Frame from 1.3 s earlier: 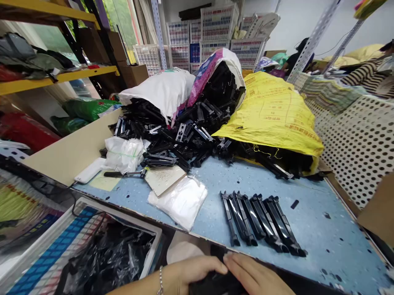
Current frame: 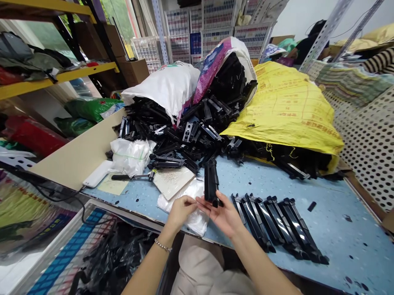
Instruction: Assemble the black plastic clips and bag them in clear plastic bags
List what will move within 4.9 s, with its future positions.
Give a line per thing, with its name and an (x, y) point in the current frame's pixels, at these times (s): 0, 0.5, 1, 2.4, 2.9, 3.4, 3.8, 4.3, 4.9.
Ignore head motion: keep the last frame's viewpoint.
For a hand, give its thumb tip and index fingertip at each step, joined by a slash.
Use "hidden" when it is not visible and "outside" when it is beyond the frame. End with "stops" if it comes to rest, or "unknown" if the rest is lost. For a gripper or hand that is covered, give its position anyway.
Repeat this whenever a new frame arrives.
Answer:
black plastic clip set: (211, 181) (211, 185) (216, 189) (187, 232) (127, 246) hidden hidden hidden hidden
black plastic clip set: (244, 216) (244, 216) (244, 216) (244, 216) (244, 221) (242, 216) (217, 188) (217, 190) (212, 210)
clear plastic bag: (191, 208) (193, 211) (193, 207) (182, 223) (127, 246) hidden hidden hidden hidden
clear plastic bag: hidden hidden hidden hidden hidden (198, 204) (196, 207) (196, 206) (210, 207)
left hand: (198, 205)/(194, 206) (198, 205)/(191, 204) (187, 205)/(193, 205) (192, 271)/(207, 251) (132, 252)/(141, 246) (202, 206)/(201, 209) (199, 204)/(195, 204) (187, 205)/(193, 205) (207, 244)/(227, 223)
right hand: (215, 193)/(208, 196) (216, 197)/(208, 201) (218, 198)/(213, 201) (203, 243)/(182, 257) (253, 228)/(251, 216) (247, 220)/(244, 212) (217, 194)/(214, 196) (215, 194)/(214, 195) (214, 219)/(211, 219)

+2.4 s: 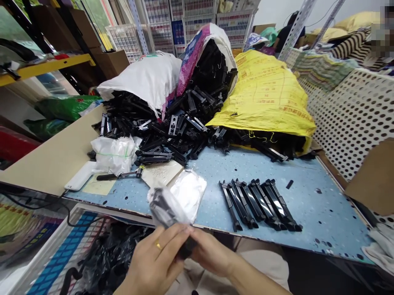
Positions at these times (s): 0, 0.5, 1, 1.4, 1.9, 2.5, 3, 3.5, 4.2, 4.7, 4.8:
black plastic clip set: (172, 220) (118, 243) hidden hidden hidden hidden hidden hidden hidden hidden hidden
black plastic clip set: (234, 205) (231, 204) (229, 200) (203, 177) (204, 178) (199, 198) (123, 239) hidden hidden hidden hidden
black plastic clip set: (251, 203) (251, 203) (251, 203) (251, 203) (251, 203) (251, 203) (244, 196) (232, 202) (197, 179) (196, 174) (196, 178)
clear plastic bag: (167, 211) (118, 243) hidden hidden hidden hidden hidden hidden hidden hidden hidden
clear plastic bag: hidden hidden (187, 194) (184, 197) (184, 196) (197, 195) (121, 235) hidden hidden hidden hidden
left hand: (178, 253)/(190, 233) (124, 248)/(133, 241) (191, 195)/(189, 198) (188, 193)/(183, 194) (176, 196)/(181, 196) (194, 228)/(212, 207) (137, 262)/(147, 257) (192, 198)/(194, 199) (177, 197)/(184, 193) (182, 191)/(186, 191) (176, 193)/(184, 190)
right hand: (187, 227)/(169, 243) (238, 209)/(236, 199) (232, 202)/(230, 195) (202, 182)/(200, 184) (202, 182)/(201, 183) (201, 205)/(199, 206) (237, 207)/(234, 199) (244, 208)/(240, 198) (200, 189)/(199, 184) stops

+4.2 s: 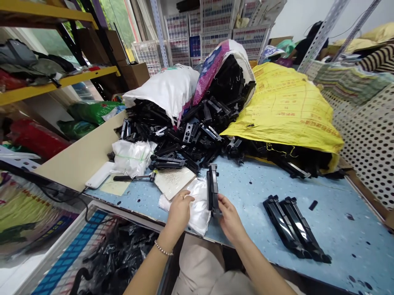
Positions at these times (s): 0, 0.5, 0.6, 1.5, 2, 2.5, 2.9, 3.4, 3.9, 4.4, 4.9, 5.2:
black plastic clip set: (213, 189) (213, 184) (212, 187) (206, 210) (219, 208) (137, 252) hidden hidden hidden hidden hidden hidden
black plastic clip set: (284, 226) (284, 226) (284, 226) (284, 226) (284, 226) (276, 215) (245, 222) (250, 217) (221, 196) (207, 209) (140, 251) hidden
black plastic clip set: (305, 229) (305, 229) (305, 229) (305, 229) (305, 229) (305, 229) (305, 229) (305, 229) (305, 229) (305, 229) (305, 229) (274, 215)
clear plastic bag: (195, 206) (196, 207) (196, 208) (204, 200) (216, 202) (136, 248) hidden hidden hidden hidden hidden hidden
clear plastic bag: hidden hidden hidden hidden hidden hidden (199, 200) (198, 203) (196, 204) (204, 201) (138, 246) hidden
left hand: (189, 205)/(196, 201) (194, 199)/(197, 199) (188, 201)/(196, 198) (196, 224)/(211, 203) (218, 253)/(234, 232) (144, 255)/(149, 259) (204, 209)/(206, 209) (196, 199)/(196, 205) (187, 203)/(196, 195) (203, 232)/(216, 212) (151, 275)/(162, 260) (168, 242)/(166, 252)
right hand: (213, 199)/(212, 194) (214, 195)/(213, 195) (213, 197)/(212, 195) (213, 217)/(209, 216) (217, 226)/(217, 221) (269, 214)/(265, 200) (250, 228)/(240, 228) (256, 227)/(255, 228) (222, 208)/(216, 208) (211, 220)/(209, 223) (268, 212)/(267, 201) (274, 224)/(258, 214)

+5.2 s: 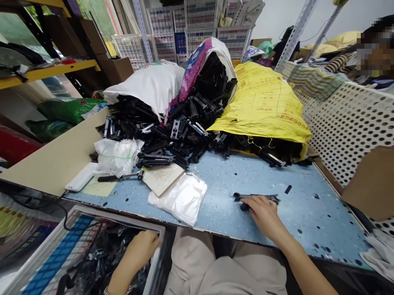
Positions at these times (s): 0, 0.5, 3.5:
black plastic clip set: (256, 201) (244, 201) hidden
left hand: (159, 236)/(158, 246) (189, 195)/(189, 200) (241, 198)/(239, 194)
right hand: (256, 209)/(243, 202) (249, 209)/(249, 208) (253, 198)/(251, 187)

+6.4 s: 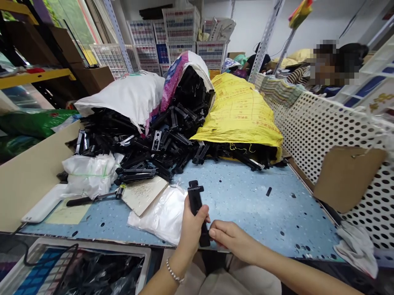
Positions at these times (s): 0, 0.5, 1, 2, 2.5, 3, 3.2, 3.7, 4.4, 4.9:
black plastic clip: (198, 209) (223, 223) (230, 226) stops
black plastic clip: hidden (243, 163) (214, 205) (205, 221) hidden hidden hidden hidden hidden hidden
black plastic clip: hidden hidden hidden (256, 164) (220, 189) (218, 216) (209, 221) (215, 226) (209, 229) (203, 221)
left hand: (206, 205)/(198, 199) (221, 212)/(215, 198) (221, 200)/(220, 193) (206, 205)/(200, 197) (216, 200)/(202, 186) (224, 219)/(206, 191) (217, 216)/(203, 194) (221, 223)/(203, 197) (213, 214)/(209, 202) (205, 205)/(207, 200)
right hand: (209, 230)/(214, 244) (247, 165)/(246, 165) (233, 203)/(225, 207) (245, 178)/(241, 176) (237, 203)/(233, 194) (224, 193)/(223, 203) (218, 201)/(217, 202) (222, 199)/(219, 211) (219, 211)/(214, 208) (215, 203)/(211, 197)

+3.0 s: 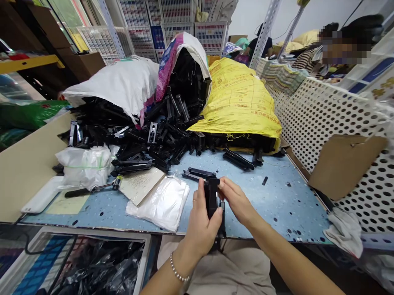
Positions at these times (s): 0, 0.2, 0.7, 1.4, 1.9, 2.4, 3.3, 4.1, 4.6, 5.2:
black plastic clip: (222, 221) (222, 221) (222, 221) (222, 221) (222, 221) (222, 221) (222, 221) (222, 221) (236, 198) (247, 212)
black plastic clip: (212, 205) (204, 210) (208, 215) (203, 218) (198, 210) (184, 203) hidden hidden hidden hidden
black plastic clip: (201, 175) (201, 175) (201, 175) (201, 175) (201, 175) (201, 175) (199, 199) (190, 208) (197, 207) (197, 212)
left hand: (218, 208)/(201, 181) (211, 205)/(198, 184) (215, 211)/(199, 187) (208, 204)/(204, 192) (200, 194)/(202, 190) (184, 195)/(180, 184) (204, 194)/(200, 181) (193, 198)/(185, 185) (197, 197)/(195, 188) (197, 195)/(200, 193)
right hand: (219, 183)/(218, 193) (213, 191)/(212, 191) (217, 189)/(214, 200) (213, 200)/(210, 197) (210, 193)/(206, 187) (202, 207)/(201, 208) (217, 191)/(214, 184) (205, 224)/(208, 235) (239, 206)/(234, 197) (213, 235)/(202, 231)

